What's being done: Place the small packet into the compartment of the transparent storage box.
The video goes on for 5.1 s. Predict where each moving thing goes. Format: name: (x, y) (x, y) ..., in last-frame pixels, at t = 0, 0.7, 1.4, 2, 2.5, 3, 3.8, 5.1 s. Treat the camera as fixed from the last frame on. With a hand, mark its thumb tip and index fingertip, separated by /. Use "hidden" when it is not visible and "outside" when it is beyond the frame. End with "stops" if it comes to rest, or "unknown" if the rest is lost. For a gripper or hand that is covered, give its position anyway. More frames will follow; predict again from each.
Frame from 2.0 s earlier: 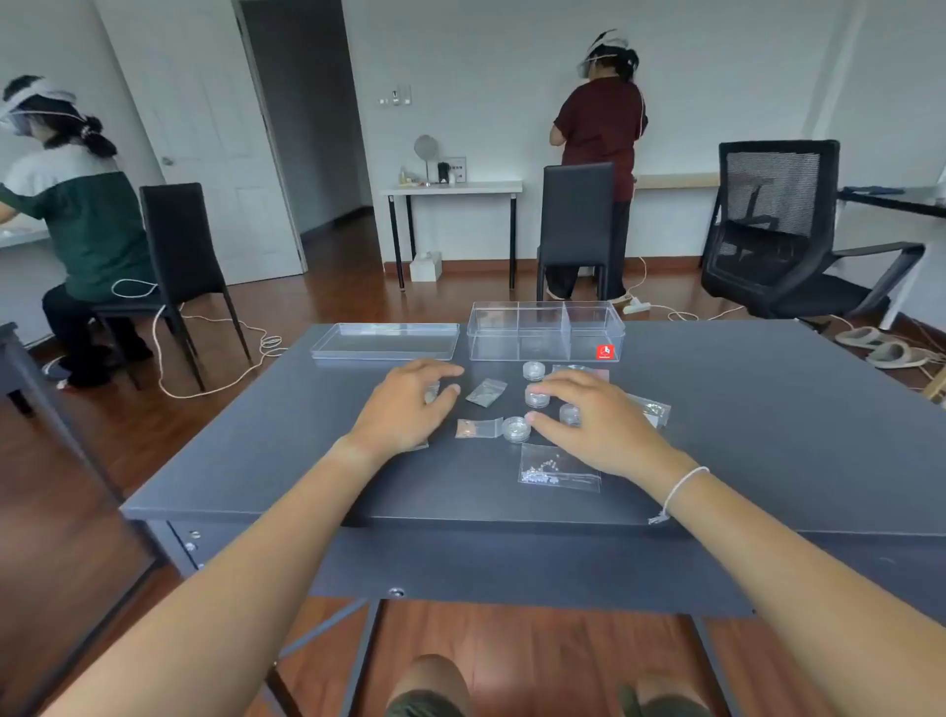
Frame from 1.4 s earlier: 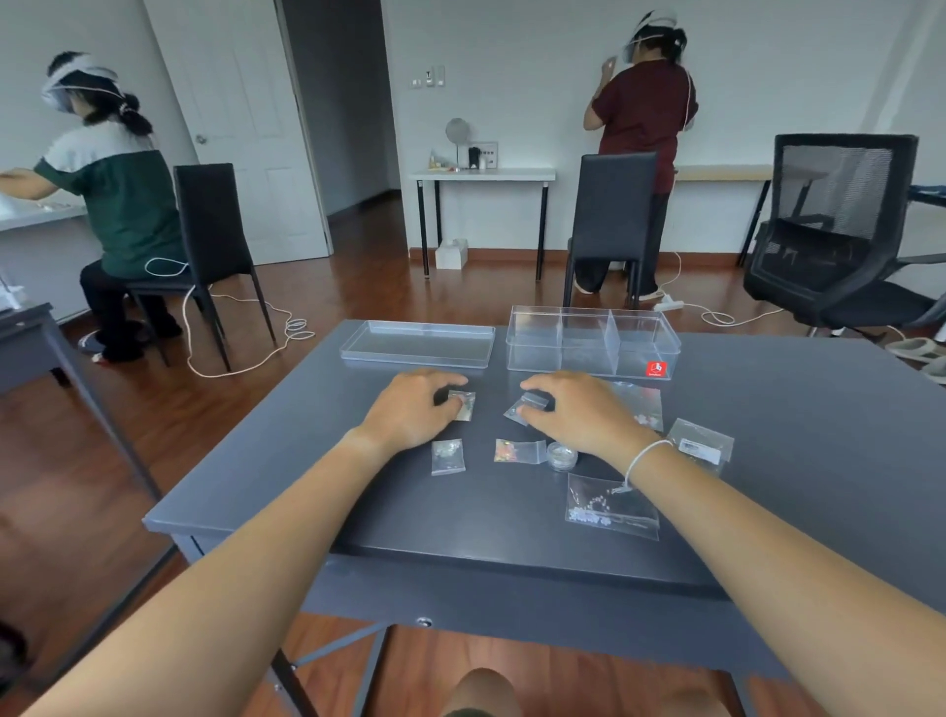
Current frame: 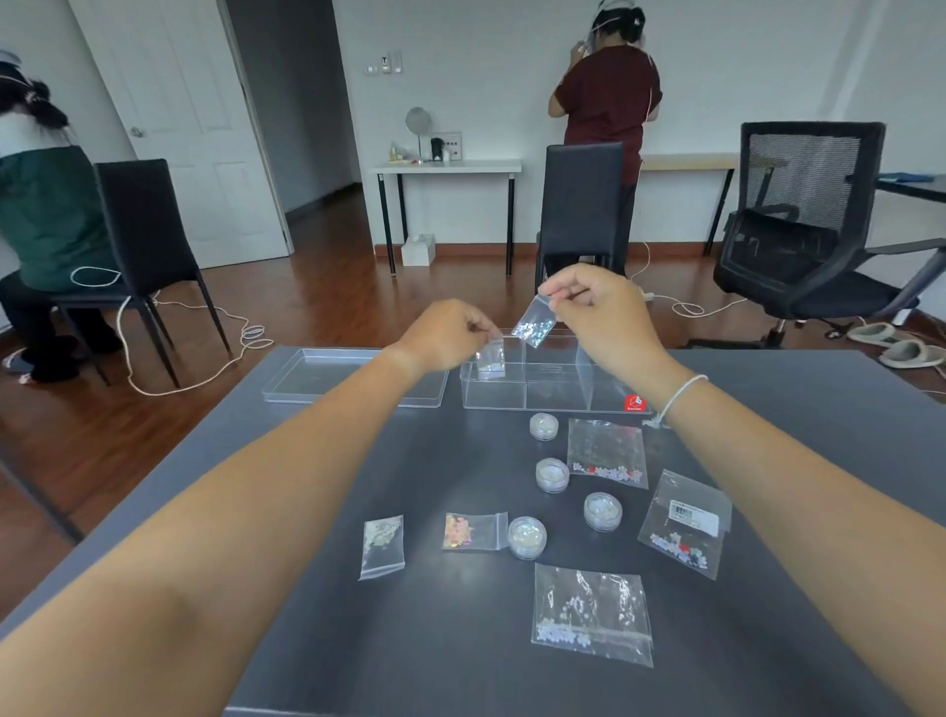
small packet of pale sequins: (491, 358) (494, 391) hidden hidden hidden hidden hidden hidden
small packet of silver sequins: (535, 322) (499, 359) (495, 386) (495, 386) (495, 386) (495, 386) hidden hidden
small packet of greenish sequins: (383, 547) (383, 547) (381, 547) (388, 523) (439, 419) (482, 338) (496, 384) hidden
small packet of orange sequins: (475, 531) (475, 531) (470, 532) (454, 524) (483, 478) (539, 395) (536, 347) (498, 389)
left hand: (486, 334)/(499, 339) (431, 423)/(449, 410) (397, 581)/(403, 545) (390, 533)/(393, 541) (434, 400)/(446, 405) (469, 324)/(489, 316) (480, 348)/(492, 336) (535, 564)/(550, 517)
right hand: (559, 296)/(539, 291) (526, 331)/(497, 328) (468, 570)/(457, 541) (480, 517)/(466, 519) (499, 452)/(468, 459) (564, 398)/(544, 381) (548, 331)/(527, 316) (507, 351)/(495, 352)

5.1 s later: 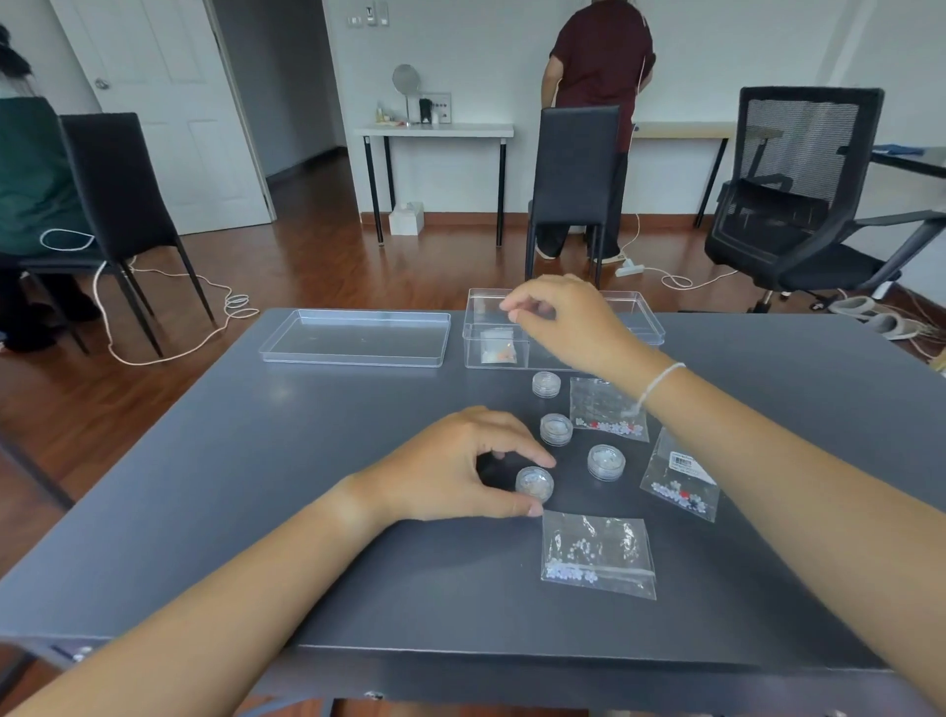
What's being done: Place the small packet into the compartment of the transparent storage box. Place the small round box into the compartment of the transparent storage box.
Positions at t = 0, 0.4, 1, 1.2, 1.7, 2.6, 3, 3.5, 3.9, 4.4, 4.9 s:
small round clear box: (535, 483) (534, 476) (533, 469) (528, 446) (546, 319) (542, 332) stops
small round clear box: (556, 429) (557, 431) (558, 431) (559, 429) (581, 400) (598, 383) (598, 385) (597, 366) (584, 304) (564, 319) (567, 330)
left hand: (543, 510)/(557, 467) (536, 493)/(552, 462) (533, 486)/(549, 462) (528, 463)/(544, 439) (554, 328)/(564, 311) (549, 326)/(544, 322) (554, 322)/(541, 323) (503, 320)/(506, 314) (478, 338)/(484, 323) stops
right hand: (513, 308)/(500, 309) (551, 436)/(539, 407) (551, 436)/(548, 426) (553, 433)/(552, 425) (575, 408)/(572, 398) (588, 387)/(587, 381) (589, 388)/(590, 384) (592, 372)/(595, 368) (580, 301)/(580, 305) (559, 311)/(562, 317) (564, 318)/(567, 325)

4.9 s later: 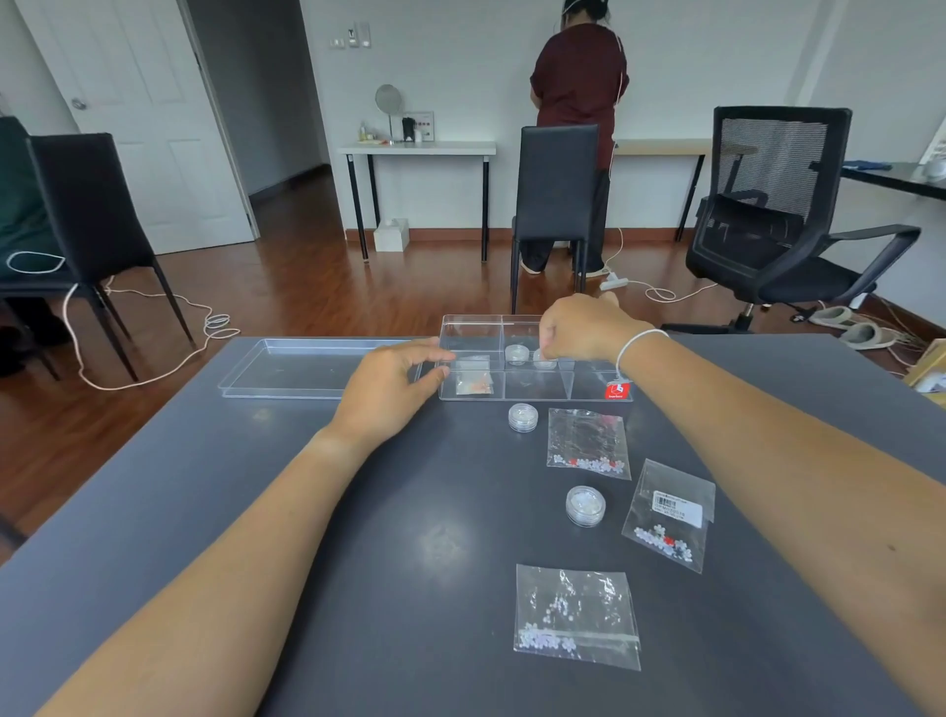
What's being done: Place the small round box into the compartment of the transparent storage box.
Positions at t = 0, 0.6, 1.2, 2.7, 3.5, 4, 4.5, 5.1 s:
small round clear box: (523, 417) (523, 417) (519, 418) (522, 365) (520, 379) stops
small round clear box: (585, 506) (585, 506) (585, 505) (616, 373) (615, 369) (554, 338) (547, 367) (551, 385)
left hand: (445, 367)/(454, 355) (467, 360)/(477, 330) (528, 428)/(536, 404) (536, 374)/(537, 361) (520, 337)/(521, 327) (443, 357)/(446, 345) (446, 361)/(452, 354) (445, 363)/(452, 354)
right hand: (541, 345)/(544, 352) (556, 487)/(555, 469) (572, 531)/(559, 496) (608, 382)/(608, 358) (603, 377)/(604, 356) (540, 345)/(541, 334) (530, 371)/(540, 365) (533, 371)/(543, 369)

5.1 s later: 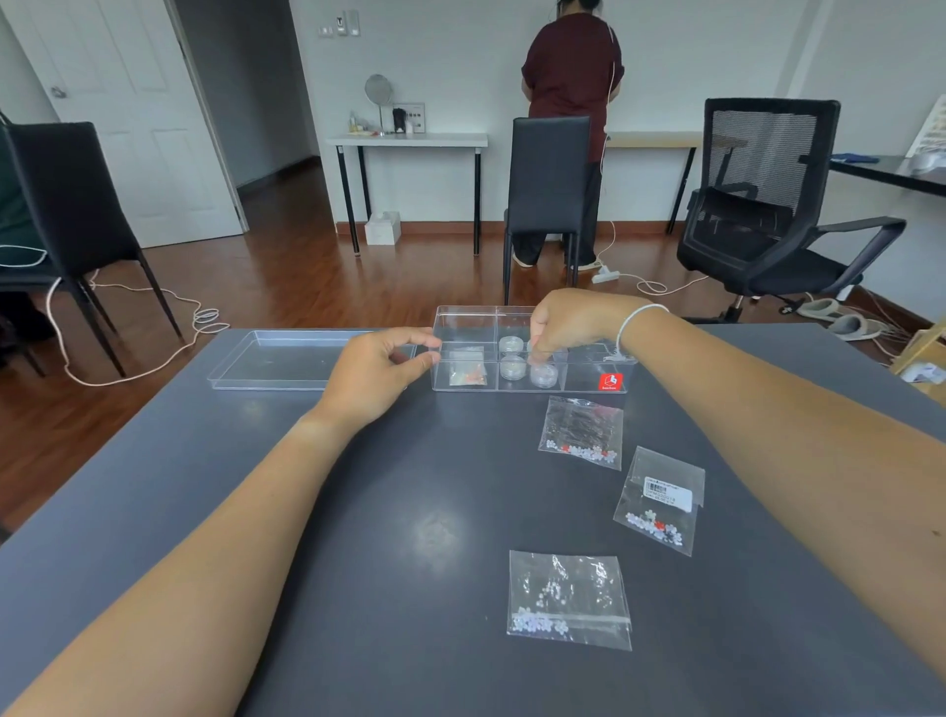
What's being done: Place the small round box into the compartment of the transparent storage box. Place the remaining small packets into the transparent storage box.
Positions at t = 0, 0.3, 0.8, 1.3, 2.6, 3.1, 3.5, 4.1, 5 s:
clear bag of red and white charms: (582, 432) (582, 432) (582, 432) (573, 425) (619, 321) (589, 324) (589, 345) (591, 365) (591, 365)
clear bag of white charms: (568, 599) (568, 599) (568, 599) (568, 599) (538, 435) (538, 375) (547, 350) (597, 318) (590, 345)
left hand: (438, 353)/(445, 344) (439, 354)/(447, 343) (516, 419)/(528, 401) (566, 610)/(585, 555) (514, 428)/(550, 417) (526, 352)/(537, 349) (541, 318)/(554, 310) (594, 279)/(604, 279) (561, 326)/(572, 313)
right hand: (526, 361)/(536, 358) (547, 334)/(546, 332) (609, 423)/(613, 418) (583, 431)/(591, 390) (642, 321)/(629, 295) (609, 325)/(613, 276) (620, 328)/(609, 278) (634, 459)/(630, 437) (639, 481)/(634, 448)

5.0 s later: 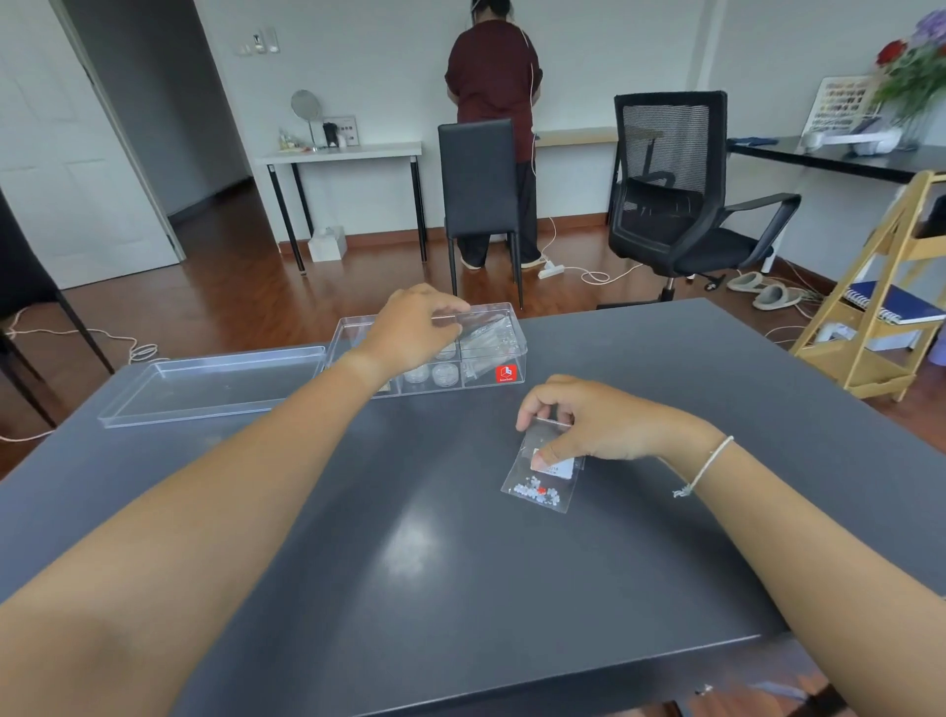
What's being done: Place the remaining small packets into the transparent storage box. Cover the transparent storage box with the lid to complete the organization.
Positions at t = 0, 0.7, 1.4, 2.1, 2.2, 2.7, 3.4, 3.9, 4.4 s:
clear bag of charms with white label: (544, 469) (535, 319) (484, 339) stops
transparent storage box lid: (216, 386) (216, 386) (216, 386) (216, 386) (216, 386) (216, 386) (201, 395) (157, 413) (169, 343)
left hand: (455, 325)/(466, 311) (360, 360)/(352, 339) (354, 363)/(343, 335) (345, 365)/(334, 333) (329, 361)/(320, 331) (147, 417)/(142, 388) (111, 439)/(116, 417) (36, 451)/(49, 445) (30, 367)/(35, 340)
right hand: (525, 464)/(517, 433) (513, 288)/(514, 270) (464, 311)/(462, 299) (453, 297)/(449, 299) (434, 297)/(430, 295) (270, 383)/(258, 359) (286, 410)/(272, 399) (266, 396)/(240, 397) (297, 308)/(258, 284)

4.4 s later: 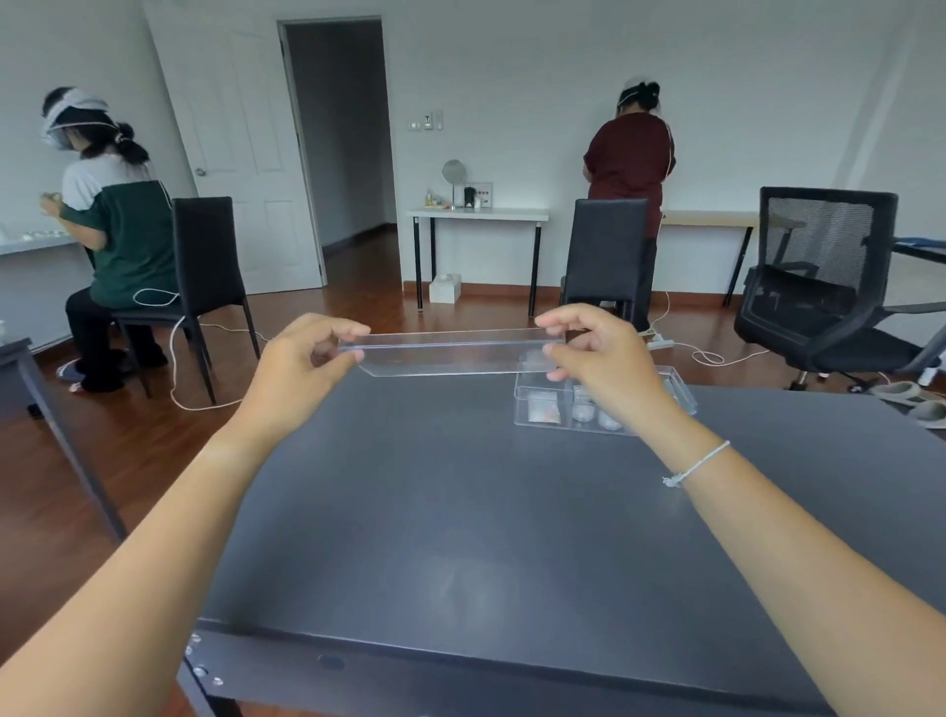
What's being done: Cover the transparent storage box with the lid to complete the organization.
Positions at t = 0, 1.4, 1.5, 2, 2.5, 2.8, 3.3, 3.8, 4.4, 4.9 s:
transparent storage box lid: (451, 353) (623, 338) (619, 340) (607, 355) (609, 355) (604, 365) (602, 373) stops
left hand: (358, 354)/(369, 336) (540, 365)/(516, 298) (541, 374)/(516, 301) (539, 393)/(509, 326) (541, 382)/(514, 336) (544, 387)/(514, 345) (546, 392)/(518, 356) (542, 393)/(519, 362) (542, 399)/(524, 366) (543, 402)/(520, 367)
right hand: (547, 343)/(537, 322) (720, 353)/(722, 331) (716, 354)/(716, 330) (695, 360)/(703, 335) (668, 388)/(697, 339) (666, 391)/(690, 351) (664, 392)/(687, 362) (663, 392)/(685, 366) (660, 398)/(683, 368) (661, 401)/(685, 370)

